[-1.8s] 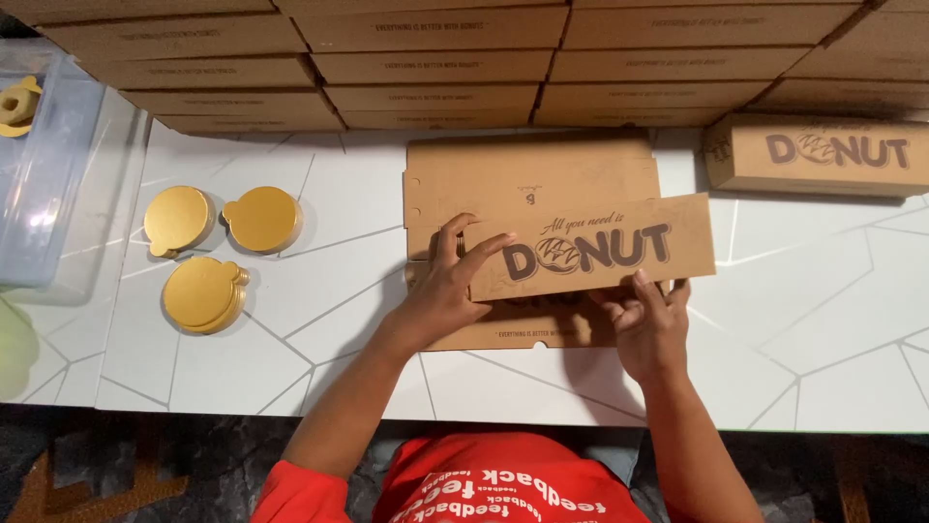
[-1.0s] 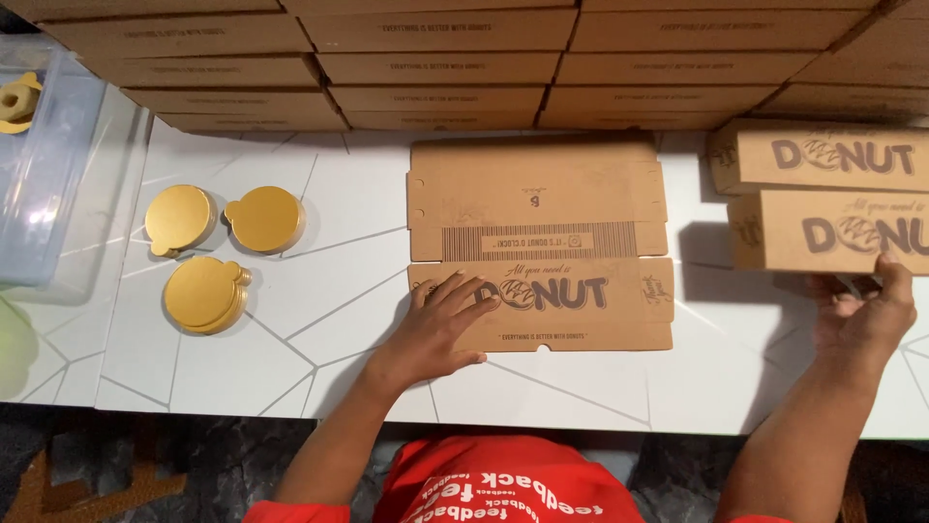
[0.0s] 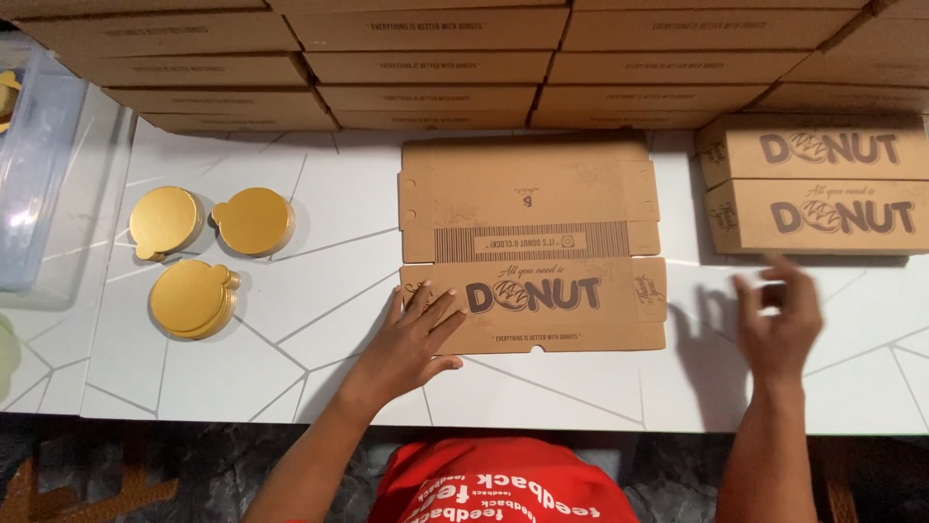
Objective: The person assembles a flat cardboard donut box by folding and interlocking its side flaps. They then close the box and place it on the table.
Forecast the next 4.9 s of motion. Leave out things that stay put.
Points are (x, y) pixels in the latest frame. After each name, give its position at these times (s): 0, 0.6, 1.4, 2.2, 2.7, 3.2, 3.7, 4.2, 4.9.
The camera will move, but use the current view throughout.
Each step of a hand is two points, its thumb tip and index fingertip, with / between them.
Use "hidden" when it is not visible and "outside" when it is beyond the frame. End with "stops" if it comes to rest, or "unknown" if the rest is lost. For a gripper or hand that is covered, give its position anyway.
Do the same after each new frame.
flat cardboard donut box blank: (531, 245) (531, 245) (531, 245) (531, 245) (522, 237) (521, 239) (520, 241) (545, 197) (530, 272)
left hand: (459, 364)/(463, 313) (448, 357)/(440, 309) (449, 350)/(443, 305) (449, 348)/(445, 306) (446, 333)/(441, 315) (422, 327)/(432, 316) (414, 314)/(428, 307) (357, 205)/(400, 198) (437, 182)/(439, 166)
right hand: (737, 277)/(763, 264) (592, 353)/(605, 307) (595, 353)/(609, 311) (618, 352)/(614, 312) (609, 350)/(605, 317) (622, 322)/(621, 322) (632, 319)/(607, 304) (759, 213)/(752, 208) (619, 183)/(611, 174)

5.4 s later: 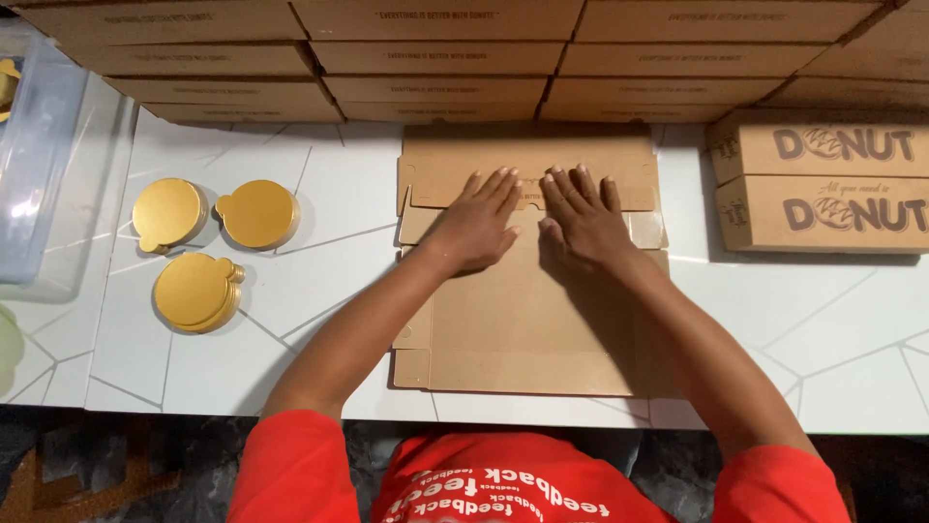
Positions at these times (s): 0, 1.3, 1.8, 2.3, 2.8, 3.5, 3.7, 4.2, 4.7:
left hand: (518, 234)/(520, 189) (529, 221)/(535, 185) (506, 226)/(514, 190) (461, 221)/(463, 186) (466, 226)/(475, 193) (459, 206)/(456, 186) (459, 210)/(456, 185) (460, 221)/(466, 197) (471, 293)/(495, 259)
right hand: (545, 225)/(547, 181) (536, 220)/(541, 186) (557, 226)/(562, 186) (599, 223)/(611, 187) (594, 231)/(599, 194) (601, 220)/(604, 190) (602, 217)/(603, 191) (605, 208)/(593, 183) (560, 303)/(550, 261)

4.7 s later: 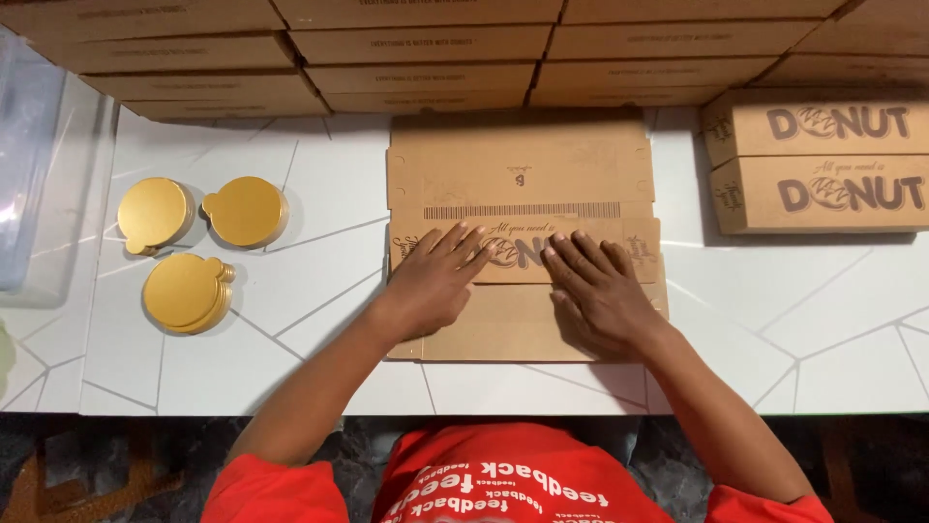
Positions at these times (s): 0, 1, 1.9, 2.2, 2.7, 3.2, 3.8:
left hand: (465, 287)/(488, 251) (505, 267)/(499, 211) (525, 267)/(521, 210) (493, 268)/(486, 210) (527, 273)/(521, 211) (506, 272)/(489, 210) (533, 265)/(518, 210)
right hand: (554, 294)/(543, 252) (568, 257)/(576, 210) (538, 261)/(540, 207) (581, 260)/(590, 207) (535, 269)/(539, 213) (571, 262)/(583, 204) (534, 268)/(535, 210)

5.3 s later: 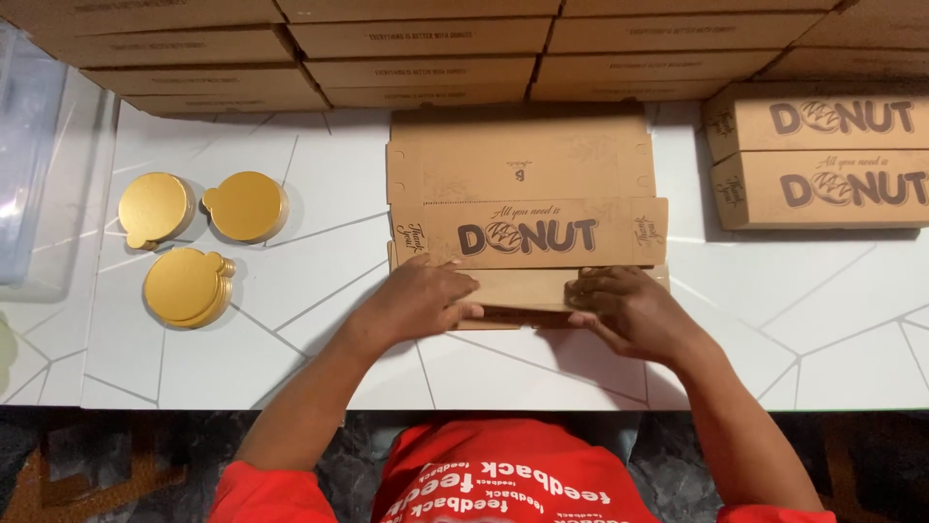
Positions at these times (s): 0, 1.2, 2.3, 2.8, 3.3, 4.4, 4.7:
flat cardboard donut box blank: (528, 261) (531, 257) (531, 254) (531, 252) (531, 258) (530, 203) (527, 195)
left hand: (481, 309)/(476, 288) (514, 298)/(510, 280) (502, 312)/(503, 295) (441, 262)/(442, 242) (454, 272)/(473, 231) (479, 238)/(432, 232) (486, 207)/(475, 180)
right hand: (568, 322)/(568, 308) (523, 321)/(523, 282) (534, 316)/(532, 279) (576, 322)/(582, 275) (541, 322)/(542, 283) (586, 219)/(595, 217) (565, 185)/(574, 169)

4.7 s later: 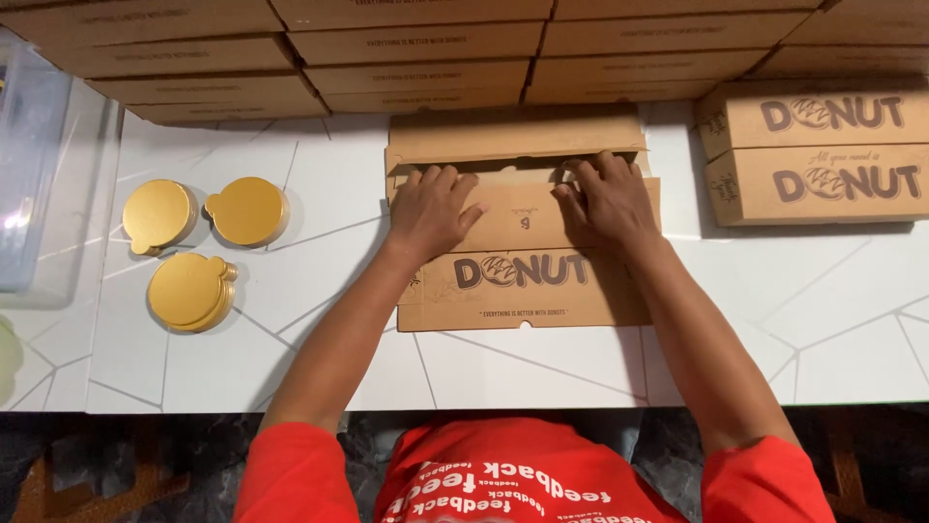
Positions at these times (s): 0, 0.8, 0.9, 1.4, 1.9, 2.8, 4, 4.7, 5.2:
left hand: (483, 209)/(471, 182) (518, 237)/(512, 186) (514, 237)/(509, 187) (518, 234)/(509, 182) (491, 233)/(477, 181) (482, 241)/(474, 189) (464, 240)/(455, 186) (482, 241)/(461, 181) (461, 249)/(437, 187)
right hand: (560, 186)/(569, 170) (528, 227)/(535, 184) (534, 228)/(537, 184) (528, 223)/(535, 182) (545, 224)/(553, 182) (569, 228)/(574, 190) (592, 227)/(602, 189) (570, 223)/(584, 182) (583, 234)/(605, 182)

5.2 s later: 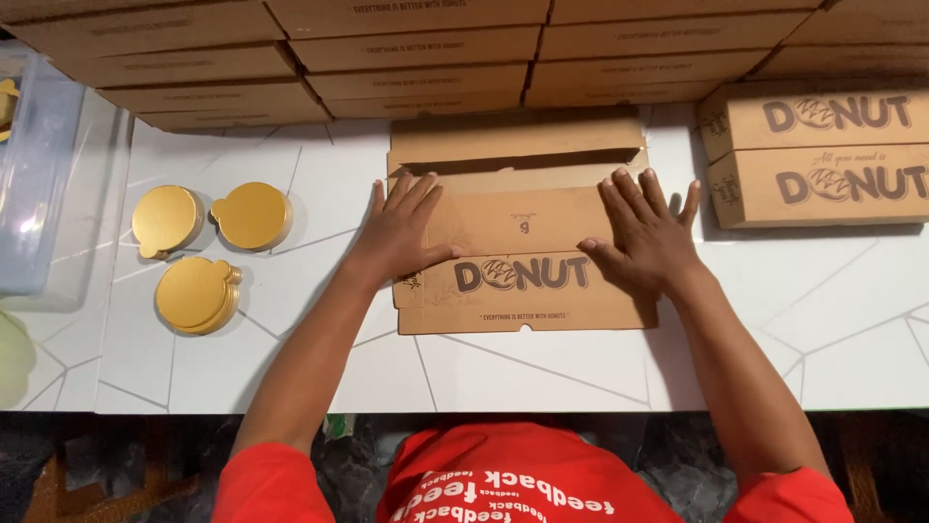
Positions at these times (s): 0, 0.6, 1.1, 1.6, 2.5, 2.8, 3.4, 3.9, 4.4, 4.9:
flat cardboard donut box blank: (523, 192) (522, 238) (522, 223) (518, 222) (519, 259) (517, 262) (521, 259) (524, 257) (522, 221) (520, 211)
left hand: (462, 252)/(438, 192) (450, 335)/(455, 295) (458, 316)/(454, 281) (453, 160)/(459, 157) (506, 279)/(498, 244) (465, 277)/(451, 224) (439, 320)/(437, 227) (415, 242)/(402, 177) (418, 193)/(394, 142) (434, 305)/(448, 299)
right hand: (583, 238)/(606, 186) (615, 299)/(601, 282) (574, 303)/(572, 258) (543, 308)/(539, 278) (533, 274)/(537, 236) (572, 274)/(583, 233) (593, 318)/(597, 240) (668, 239)/(663, 171) (620, 191)/(657, 144) (635, 300)/(624, 289)

